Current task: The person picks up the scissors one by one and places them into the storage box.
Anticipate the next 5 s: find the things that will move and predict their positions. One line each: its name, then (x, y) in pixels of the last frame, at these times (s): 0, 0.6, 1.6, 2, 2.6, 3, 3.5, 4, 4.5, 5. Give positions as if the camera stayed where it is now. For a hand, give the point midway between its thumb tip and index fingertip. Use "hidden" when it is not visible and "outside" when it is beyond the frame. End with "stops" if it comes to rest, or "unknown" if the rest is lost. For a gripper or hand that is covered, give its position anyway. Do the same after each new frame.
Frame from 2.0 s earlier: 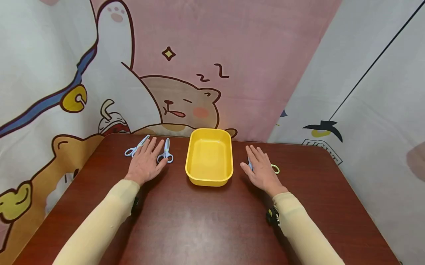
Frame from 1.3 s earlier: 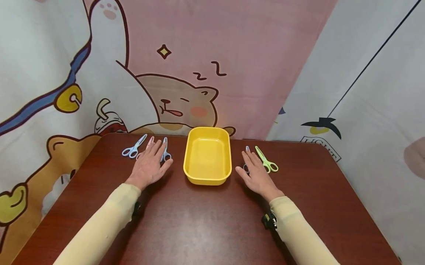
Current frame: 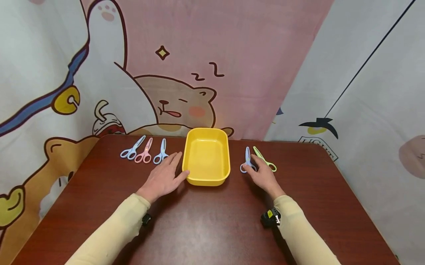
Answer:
left hand: (188, 162) (194, 164) (197, 167) stops

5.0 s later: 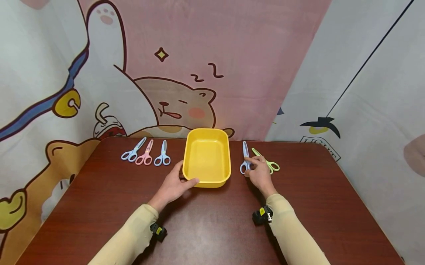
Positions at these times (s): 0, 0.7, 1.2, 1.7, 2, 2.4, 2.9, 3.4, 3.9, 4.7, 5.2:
light blue scissors: (246, 158) (246, 157) (245, 157) (246, 157) (246, 156) (245, 155) (243, 153) (241, 152) (238, 149) (235, 148) (232, 147)
right hand: (252, 165) (251, 164) (251, 163) (252, 162) (251, 161) (250, 159) (249, 159) (247, 156) (244, 153) (240, 151) (238, 150)

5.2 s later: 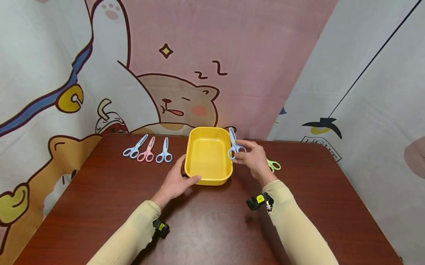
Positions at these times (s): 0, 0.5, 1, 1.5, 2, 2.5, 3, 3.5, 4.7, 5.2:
light blue scissors: (234, 145) (232, 144) (230, 145) (228, 144) (223, 142) (219, 144) (216, 144) (213, 144) (204, 145) (203, 147)
right hand: (240, 148) (238, 148) (236, 148) (232, 146) (228, 144) (224, 145) (221, 144) (217, 145) (208, 146) (207, 148)

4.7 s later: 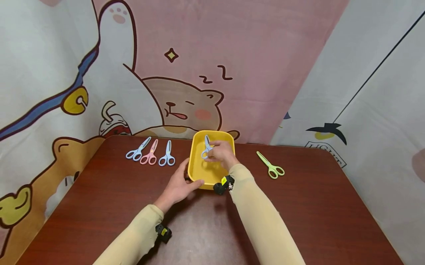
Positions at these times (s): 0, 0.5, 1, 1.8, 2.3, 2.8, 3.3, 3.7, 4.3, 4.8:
light blue scissors: (208, 149) (206, 151) (203, 154) (201, 157) stops
right hand: (212, 149) (210, 152) (208, 155) (206, 154) (207, 154) (208, 154) (209, 152) (211, 152) (215, 152) (220, 151)

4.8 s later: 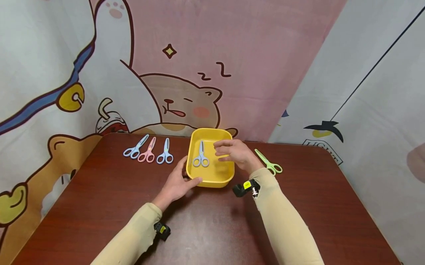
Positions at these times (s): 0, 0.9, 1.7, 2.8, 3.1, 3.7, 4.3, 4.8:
right hand: (219, 148) (234, 145) (250, 147) (272, 154) (274, 155) (278, 161) (274, 166) (273, 166)

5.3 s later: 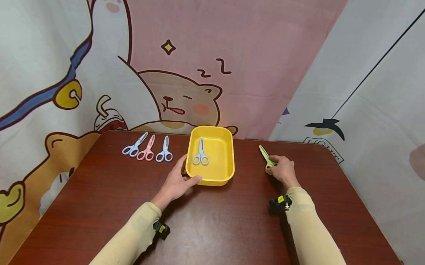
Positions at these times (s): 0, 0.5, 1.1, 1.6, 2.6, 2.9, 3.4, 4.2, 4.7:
light green scissors: (268, 160) (267, 159) (266, 161) (266, 160) (264, 155) (265, 153) (262, 148) (258, 144) (254, 141)
right hand: (273, 164) (272, 163) (272, 164) (272, 163) (271, 156) (271, 154) (268, 150) (264, 145) (260, 142)

